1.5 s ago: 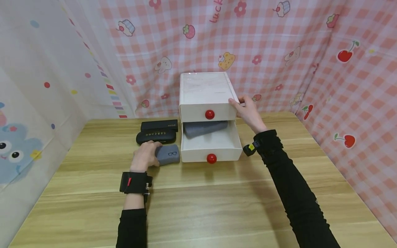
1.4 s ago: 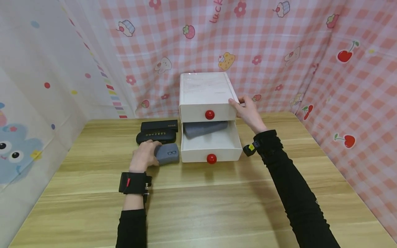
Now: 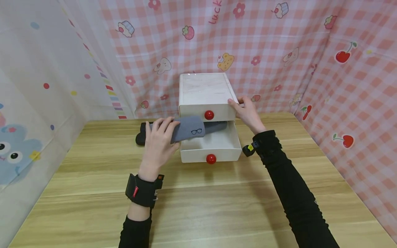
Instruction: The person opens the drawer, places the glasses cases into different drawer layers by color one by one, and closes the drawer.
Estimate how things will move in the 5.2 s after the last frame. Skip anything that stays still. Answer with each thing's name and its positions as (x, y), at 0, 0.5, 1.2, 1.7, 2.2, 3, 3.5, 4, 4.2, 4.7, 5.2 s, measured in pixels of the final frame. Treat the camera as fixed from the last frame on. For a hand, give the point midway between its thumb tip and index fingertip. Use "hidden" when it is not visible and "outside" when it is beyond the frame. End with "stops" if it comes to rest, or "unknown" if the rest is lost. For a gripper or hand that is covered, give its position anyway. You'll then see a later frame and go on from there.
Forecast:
blue-gray glasses case with glasses print: (176, 130) (198, 134) (209, 139) (207, 138) (206, 136) (206, 136) (206, 136) hidden hidden hidden hidden
white drawer with red knob: (210, 147) (210, 147) (210, 147) (210, 147) (210, 147) (211, 148) (209, 141) (208, 130) stops
left hand: (179, 132) (199, 136) (209, 141) (205, 141) (211, 141) (216, 155) (214, 148) (212, 135) (211, 132) (210, 130) (208, 133)

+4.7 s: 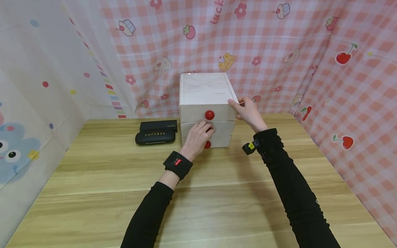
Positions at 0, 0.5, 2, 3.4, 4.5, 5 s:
white drawer with red knob: (208, 143) (208, 143) (207, 141) (209, 151) (209, 159) (209, 159)
left hand: (210, 131) (208, 133) (208, 141) (212, 157) (211, 171) (202, 164)

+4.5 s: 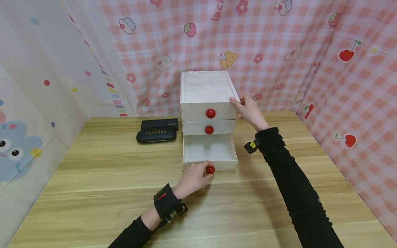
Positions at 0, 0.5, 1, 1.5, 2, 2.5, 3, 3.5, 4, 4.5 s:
black oval glasses case with gold marks: (156, 136) (156, 136) (156, 136) (156, 135) (157, 139) (156, 149) (157, 148) (172, 147) (190, 147) (202, 146)
left hand: (212, 169) (203, 162) (173, 134) (165, 132) (164, 136) (164, 147) (164, 146) (180, 146) (197, 147) (208, 145)

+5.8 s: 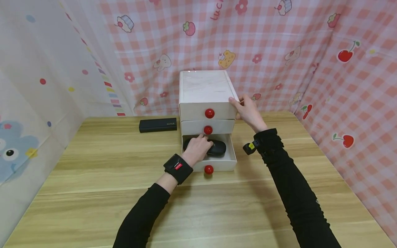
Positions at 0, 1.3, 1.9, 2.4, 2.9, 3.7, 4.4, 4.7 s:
black oval glasses case with gold marks: (205, 147) (204, 138) stops
black rectangular glasses case: (158, 125) (158, 125) (158, 125) (158, 125) (158, 125) (158, 134) (159, 145) (158, 147)
left hand: (207, 149) (201, 142) (174, 130) (169, 125) (166, 126) (165, 133) (165, 144) (164, 145)

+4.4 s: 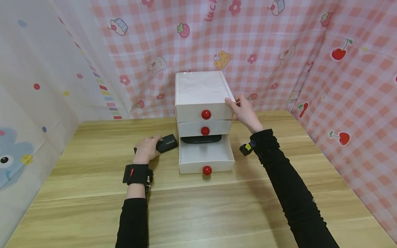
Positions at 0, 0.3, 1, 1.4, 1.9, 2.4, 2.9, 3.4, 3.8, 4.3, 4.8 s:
black rectangular glasses case: (156, 147) (155, 149) (154, 149) (165, 150) (187, 149) (205, 146) (204, 149) (203, 151) (203, 150) stops
left hand: (162, 146) (161, 148) (160, 147) (171, 151) (192, 148) (207, 149) (206, 150) (204, 151) (203, 149) (211, 153) (211, 168)

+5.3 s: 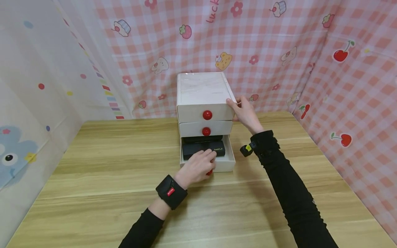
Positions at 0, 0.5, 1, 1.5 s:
white drawer with red knob: (207, 159) (207, 155) (206, 148) (205, 145)
left hand: (209, 167) (208, 162) (208, 154) (207, 147)

